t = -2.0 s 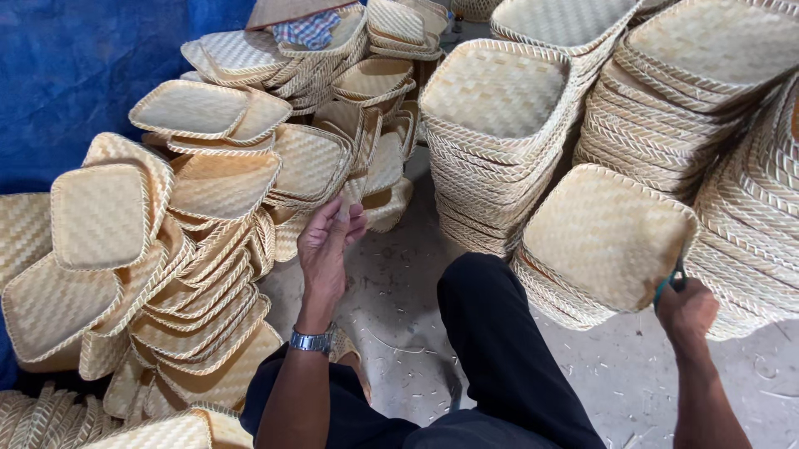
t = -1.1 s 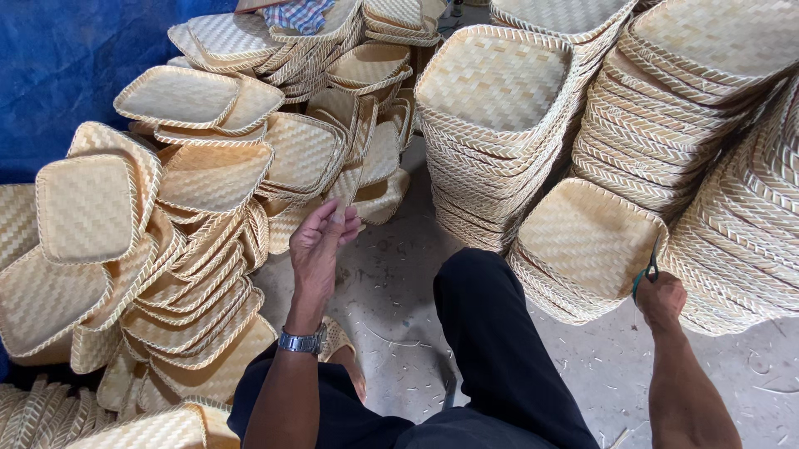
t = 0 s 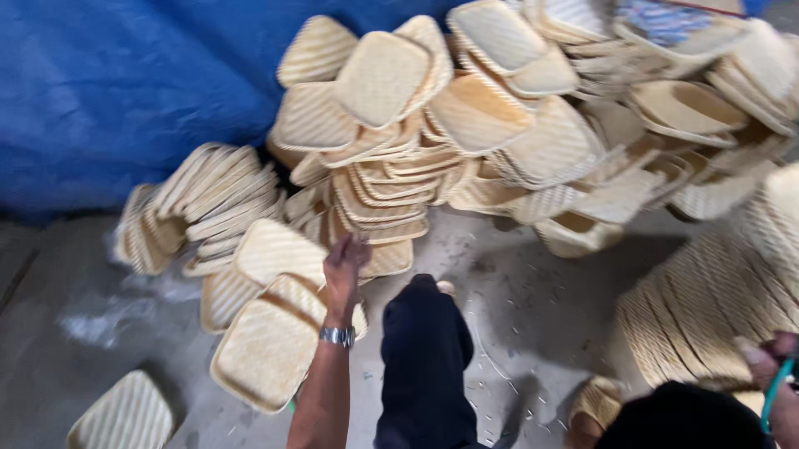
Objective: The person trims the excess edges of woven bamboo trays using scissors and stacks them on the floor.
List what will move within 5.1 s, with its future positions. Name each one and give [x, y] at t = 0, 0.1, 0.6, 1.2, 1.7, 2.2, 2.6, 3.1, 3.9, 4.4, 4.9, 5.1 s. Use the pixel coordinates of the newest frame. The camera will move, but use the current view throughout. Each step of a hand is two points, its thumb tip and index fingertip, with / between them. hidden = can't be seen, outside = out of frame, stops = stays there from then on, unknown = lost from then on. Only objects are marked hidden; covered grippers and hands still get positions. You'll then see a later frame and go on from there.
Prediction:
green-handled scissors: [784, 372] [721, 340] [600, 323] [607, 349] [596, 343] [599, 339] [610, 341] [687, 226] [775, 227] [695, 243] [685, 242] [685, 243]
square woven bamboo tray: [478, 115] [478, 115] [478, 115] [475, 120] [472, 138] [471, 256] [466, 221] [561, 91] [567, 196] [552, 187] [552, 193] [551, 194]
left hand: [355, 242]/[360, 238] [348, 288]/[350, 284] [397, 273]/[398, 280] [479, 175]/[468, 137] [440, 144]/[445, 146] [444, 280]/[456, 267] [424, 214]/[425, 206] [457, 137]/[466, 131] [479, 153]/[488, 144] [468, 134]/[474, 120] stops
right hand: [705, 352]/[728, 348] [662, 345]/[683, 331] [593, 345]/[624, 339] [603, 372]/[636, 369] [594, 369]/[619, 357] [596, 365]/[620, 352] [604, 362]/[627, 356] [665, 210]/[651, 205] [739, 222]/[749, 217] [659, 244]/[694, 256] [652, 244]/[669, 269] [654, 243]/[663, 255]

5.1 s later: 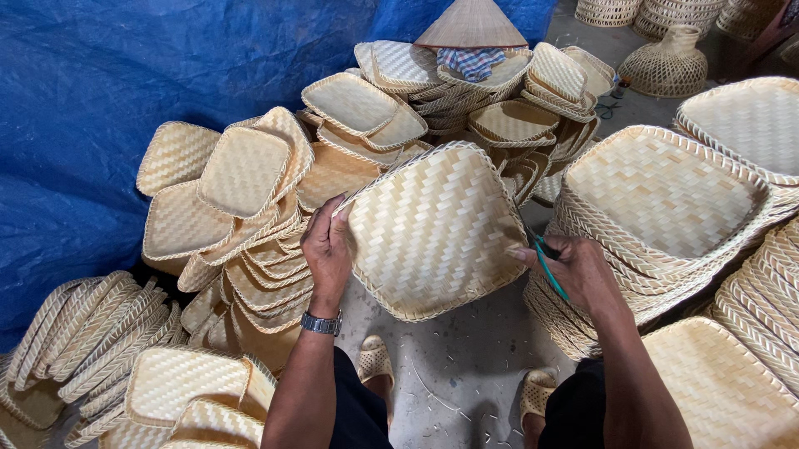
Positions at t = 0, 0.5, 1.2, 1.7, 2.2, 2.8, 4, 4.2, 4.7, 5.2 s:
green-handled scissors: [537, 244] [555, 237] [562, 222] [544, 229] [576, 219] [585, 222] [505, 252] [534, 242] [560, 232] [534, 249]
square woven bamboo tray: [433, 231] [431, 236] [462, 253] [447, 171] [462, 206] [467, 236] [425, 274] [432, 232] [420, 193] [421, 214]
left hand: [342, 213]/[341, 197] [342, 215]/[341, 200] [373, 216]/[341, 185] [381, 232]/[373, 206] [368, 230]/[363, 204] [370, 230]/[367, 203] [400, 232]/[380, 201] [390, 240]/[348, 213] [352, 234]/[329, 207] [350, 231]/[327, 202]
right hand: [516, 254]/[528, 258] [531, 246]/[539, 242] [544, 225]/[539, 220] [524, 226]/[519, 235] [550, 223]/[550, 216] [557, 231]/[558, 220] [486, 253]/[496, 261] [513, 237]/[510, 247] [543, 232]/[531, 239] [533, 251]/[516, 273]

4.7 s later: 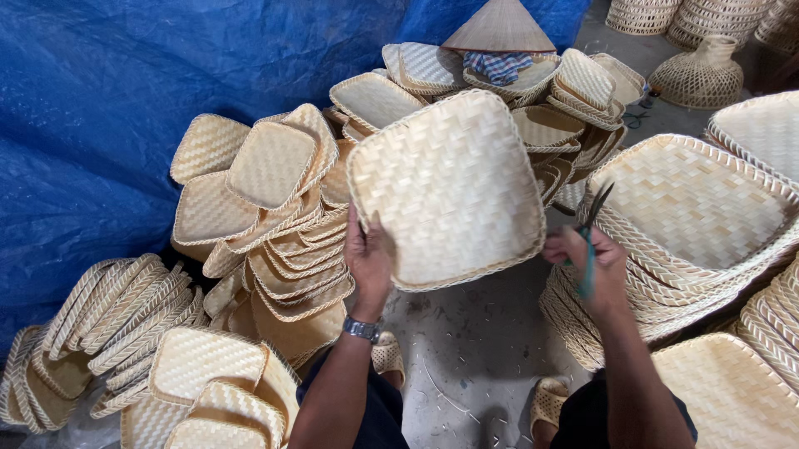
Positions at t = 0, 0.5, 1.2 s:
green-handled scissors: [586, 234] [559, 250] [560, 247]
square woven bamboo tray: [446, 190] [446, 210] [455, 214]
right hand: [569, 233]/[555, 240] [558, 252]/[538, 273] [554, 245]/[542, 269]

